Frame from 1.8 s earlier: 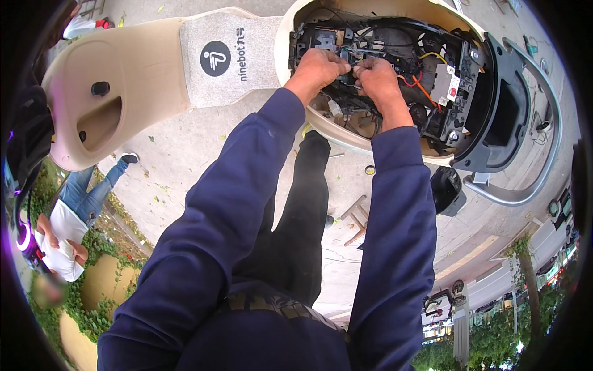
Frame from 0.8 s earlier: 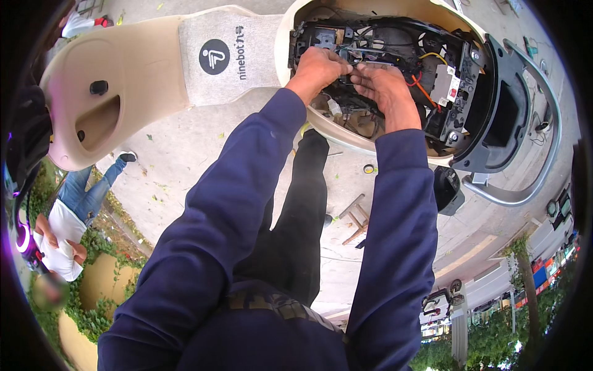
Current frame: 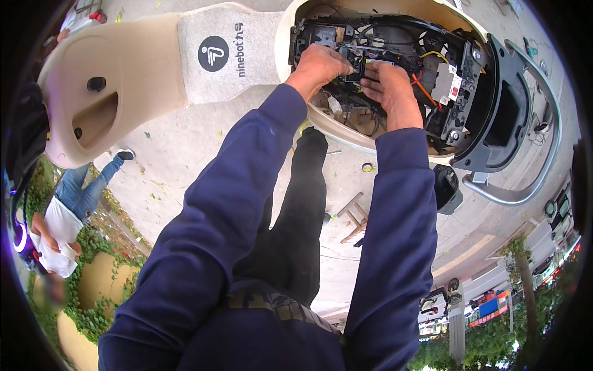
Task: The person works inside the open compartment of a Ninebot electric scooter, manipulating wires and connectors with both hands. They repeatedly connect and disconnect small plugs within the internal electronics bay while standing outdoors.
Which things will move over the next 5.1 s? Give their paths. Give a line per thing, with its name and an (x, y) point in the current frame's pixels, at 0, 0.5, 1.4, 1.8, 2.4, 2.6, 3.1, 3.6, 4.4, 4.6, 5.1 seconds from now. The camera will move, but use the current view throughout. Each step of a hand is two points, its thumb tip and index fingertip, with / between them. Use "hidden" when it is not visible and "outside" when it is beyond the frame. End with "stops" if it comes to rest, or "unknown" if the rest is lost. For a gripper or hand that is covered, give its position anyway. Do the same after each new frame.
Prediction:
thin yellow and blue wires with connectors: (355, 70) (356, 70) (353, 68) (354, 72) (354, 74) (352, 73) (344, 60) (343, 61) (344, 61) (348, 62) (350, 63)
left hand: (352, 73)/(347, 65) (353, 73)/(347, 67) (348, 70)/(346, 64) (350, 75)/(348, 69) (359, 67)/(356, 67) (359, 65)/(355, 65) (363, 47)/(360, 50) (334, 39)/(343, 41) (336, 56)/(337, 41) (341, 59)/(343, 44) (346, 67)/(353, 55)
right hand: (372, 65)/(367, 66) (355, 60)/(356, 65) (379, 67)/(376, 68) (357, 62)/(356, 66) (353, 79)/(354, 83) (352, 82)/(353, 84) (414, 150)/(411, 149) (361, 239)/(367, 236) (398, 73)/(392, 69) (368, 60)/(365, 65) (349, 68)/(346, 70)

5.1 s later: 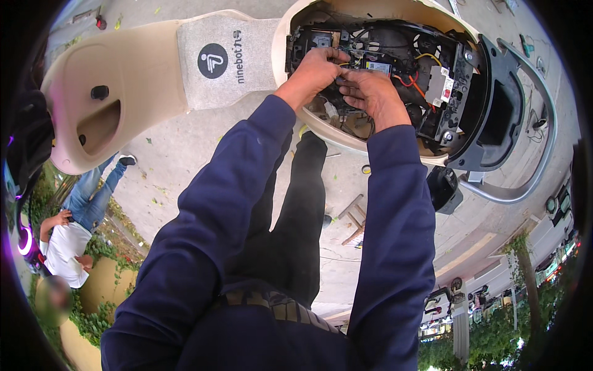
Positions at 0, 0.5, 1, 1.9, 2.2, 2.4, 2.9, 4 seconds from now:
right hand: (343, 73)/(341, 75) (348, 70)/(346, 77) (368, 63)/(367, 69) (359, 67)/(357, 68) (348, 68)/(346, 67) (350, 69)/(347, 69) (352, 67)/(349, 71) (351, 70)/(353, 77)

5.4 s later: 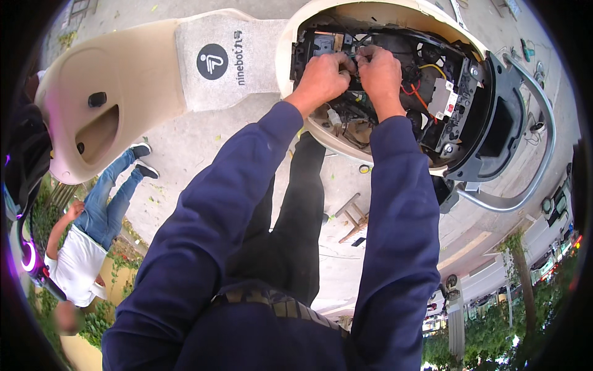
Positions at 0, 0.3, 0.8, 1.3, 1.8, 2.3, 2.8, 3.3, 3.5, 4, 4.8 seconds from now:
right hand: (360, 58)/(363, 55) (361, 61)/(362, 57) (359, 60)/(362, 58) (373, 52)/(372, 50) (367, 60)/(368, 66) (372, 63)/(372, 63) (364, 66)/(364, 65) (360, 70)/(358, 69) (360, 71)/(358, 69) (359, 71)/(358, 71) (361, 74)/(363, 74)

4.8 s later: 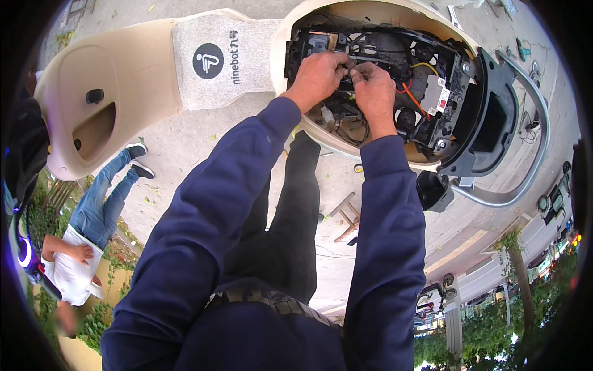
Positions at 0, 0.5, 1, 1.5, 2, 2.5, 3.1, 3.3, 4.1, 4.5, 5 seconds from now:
left hand: (346, 71)/(348, 64) (345, 74)/(347, 70) (346, 75)/(347, 70) (345, 75)/(345, 69) (342, 71)/(342, 66) (337, 72)/(338, 66) (339, 63)/(335, 59) (337, 60)/(333, 58) (337, 58)/(337, 56) (340, 63)/(336, 59) (341, 64)/(337, 61)
right hand: (355, 72)/(356, 72) (365, 77)/(364, 74) (359, 75)/(357, 78) (358, 78)/(360, 77) (357, 74)/(354, 80) (360, 73)/(355, 78) (359, 70)/(356, 75) (359, 68)/(356, 74) (370, 60)/(370, 56) (355, 60)/(356, 57) (352, 61)/(353, 59)

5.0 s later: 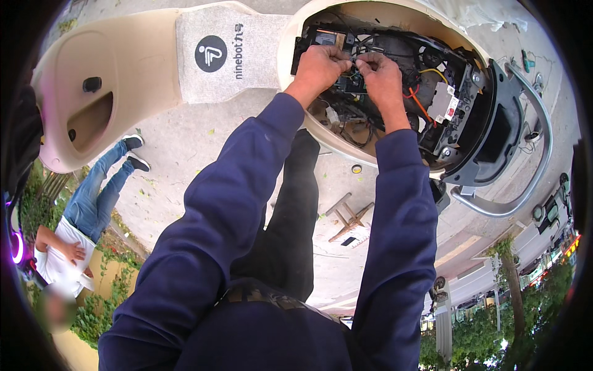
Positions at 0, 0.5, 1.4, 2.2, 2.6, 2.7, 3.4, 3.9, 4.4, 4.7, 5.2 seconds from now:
thin yellow and blue wires with connectors: (353, 63) (353, 63) (356, 65) (359, 65) (356, 67) (357, 66) (358, 68) (357, 68) (357, 67) (357, 66) (362, 72)
left hand: (348, 64)/(343, 61) (350, 64)/(346, 61) (354, 68)/(350, 63) (356, 67)/(351, 61) (355, 69)/(354, 63) (355, 68)/(355, 63) (358, 71)/(356, 63) (357, 71)/(352, 65) (356, 70)/(353, 63) (355, 72)/(353, 64) (359, 74)/(358, 67)
right hand: (359, 61)/(360, 59) (357, 61)/(360, 60) (361, 65)/(361, 61) (363, 65)/(365, 62) (361, 71)/(366, 67) (360, 70)/(367, 67) (364, 66)/(363, 70) (361, 70)/(364, 67) (360, 68)/(368, 67) (359, 65)/(369, 65) (369, 72)/(366, 76)

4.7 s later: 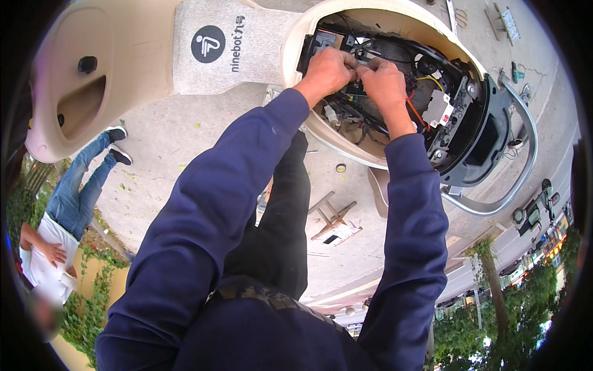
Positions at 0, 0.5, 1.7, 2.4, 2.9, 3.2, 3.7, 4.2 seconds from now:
right hand: (361, 67)/(369, 68) (370, 75)/(366, 79) (370, 74)/(365, 80) (365, 76)/(373, 78) (377, 81)/(376, 75) (368, 78)/(372, 77) (376, 76)/(374, 70) (364, 69)/(372, 70)

